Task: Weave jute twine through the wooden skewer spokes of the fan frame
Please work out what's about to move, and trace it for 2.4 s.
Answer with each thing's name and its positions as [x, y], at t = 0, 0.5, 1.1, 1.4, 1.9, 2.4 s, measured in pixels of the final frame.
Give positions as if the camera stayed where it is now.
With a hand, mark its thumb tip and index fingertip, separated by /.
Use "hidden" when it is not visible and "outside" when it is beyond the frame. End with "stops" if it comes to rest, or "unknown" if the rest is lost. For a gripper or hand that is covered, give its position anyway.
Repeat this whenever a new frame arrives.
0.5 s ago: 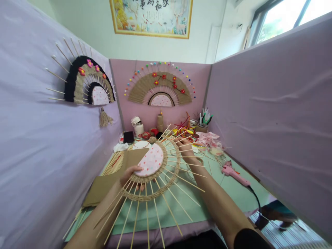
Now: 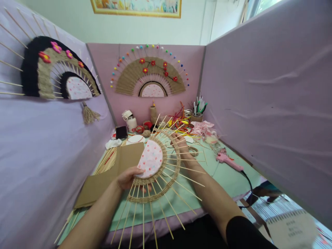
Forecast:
skewer fan frame with polka-dot center: [158, 166] [162, 168] [160, 172] [160, 170] [154, 171] [154, 171]
jute twine strand: [185, 147] [185, 147] [182, 145] [181, 144] [168, 135] [165, 131]
left hand: [144, 172]/[156, 171] [149, 174]/[158, 173] [156, 140]/[157, 140] [158, 138]/[163, 136] [149, 136]/[153, 134] [148, 138]/[153, 135]

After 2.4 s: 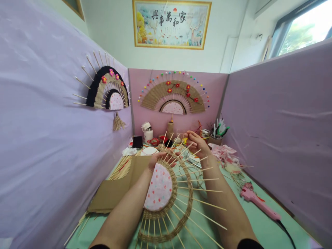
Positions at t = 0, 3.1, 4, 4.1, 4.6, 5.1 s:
jute twine strand: [185, 149] [195, 172] [194, 171] [195, 170] [173, 151] [175, 149]
left hand: [167, 153]/[172, 151] [164, 149]/[169, 146] [164, 147]/[166, 148] [165, 149]/[166, 147] [164, 148]/[165, 143] [168, 150]/[169, 146]
right hand: [190, 136]/[188, 132] [178, 163]/[174, 162] [179, 161]/[174, 165] [178, 161]/[174, 163] [166, 153]/[166, 148] unknown

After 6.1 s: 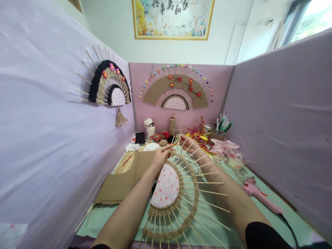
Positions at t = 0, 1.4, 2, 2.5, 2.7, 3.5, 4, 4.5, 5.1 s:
jute twine strand: [180, 140] [180, 149] [185, 149] [187, 146] [189, 151] [188, 157] [189, 160] [192, 159] [195, 151]
left hand: [171, 149]/[173, 144] [169, 148]/[168, 149] [172, 151]/[167, 151] [171, 150]/[167, 150] [169, 149]/[165, 149] [165, 146]/[169, 146] [169, 150]/[169, 147] [173, 157]/[171, 146] [174, 158]/[171, 148]
right hand: [181, 135]/[182, 135] [182, 148]/[183, 149] [185, 143]/[187, 143] [189, 141]/[189, 139] [190, 147]/[189, 146] [188, 161]/[188, 163] [190, 163]/[191, 165] [194, 159]/[193, 161] [201, 145]/[201, 148]

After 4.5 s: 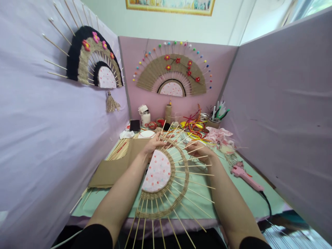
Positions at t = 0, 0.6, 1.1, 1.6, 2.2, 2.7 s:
skewer fan frame with polka-dot center: [168, 175] [168, 175] [164, 170] stops
jute twine strand: [186, 146] [190, 138] [185, 141] [183, 149] stops
left hand: [167, 144]/[165, 134] [168, 145]/[166, 136] [161, 139]/[158, 131] [156, 134]/[158, 130] [149, 134]/[164, 135] [154, 137]/[165, 137]
right hand: [187, 146]/[187, 148] [195, 132]/[195, 135] [188, 141]/[189, 145] [184, 151]/[183, 153] stops

